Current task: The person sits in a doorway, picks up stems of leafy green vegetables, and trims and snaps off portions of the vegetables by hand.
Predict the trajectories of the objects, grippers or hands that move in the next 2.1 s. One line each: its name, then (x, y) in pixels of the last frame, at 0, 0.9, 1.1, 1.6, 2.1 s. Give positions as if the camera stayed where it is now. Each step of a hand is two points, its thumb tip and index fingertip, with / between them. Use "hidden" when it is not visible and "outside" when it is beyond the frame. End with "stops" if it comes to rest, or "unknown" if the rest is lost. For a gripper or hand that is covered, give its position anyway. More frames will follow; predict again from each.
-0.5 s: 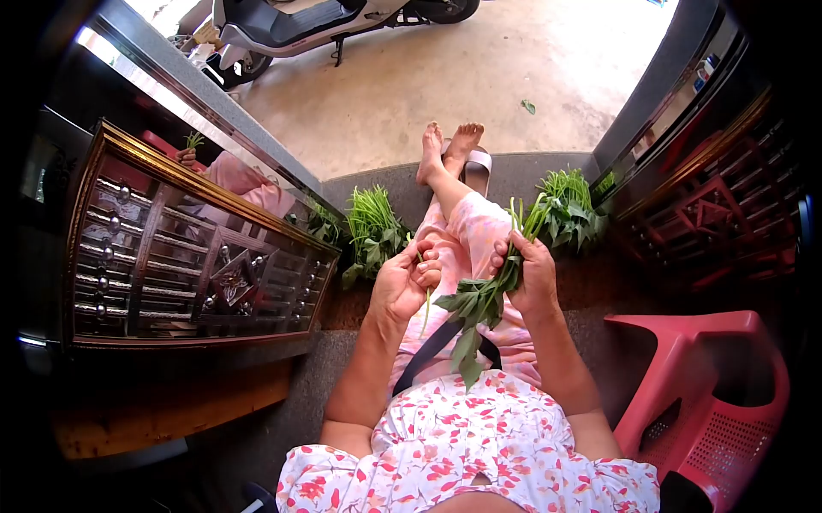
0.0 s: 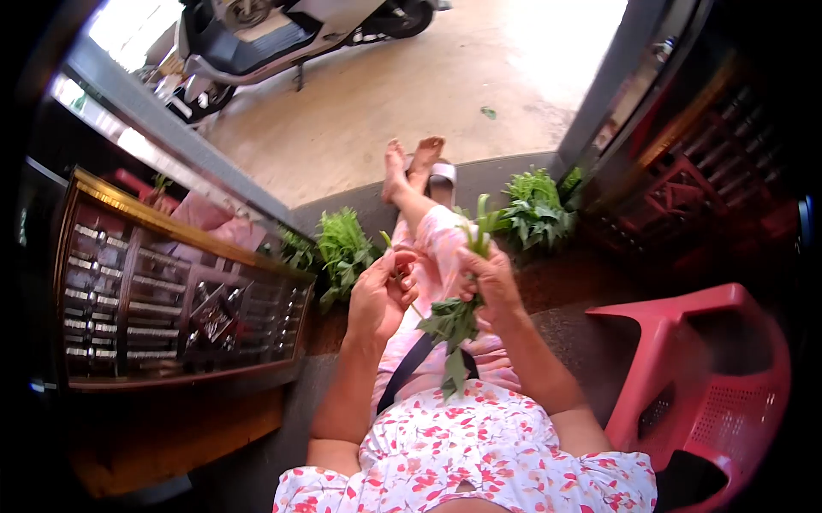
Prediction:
bunch of leafy green stems: (462, 298) (558, 222) (592, 217) (551, 212) (545, 208)
left hand: (389, 254)/(408, 257) (470, 215)/(477, 214) (434, 227)/(433, 225) (424, 230)/(422, 229) (430, 236)/(428, 234)
right hand: (463, 247)/(466, 254) (574, 185)/(565, 199) (592, 190)/(591, 186) (551, 211)/(558, 205) (505, 243)/(519, 233)

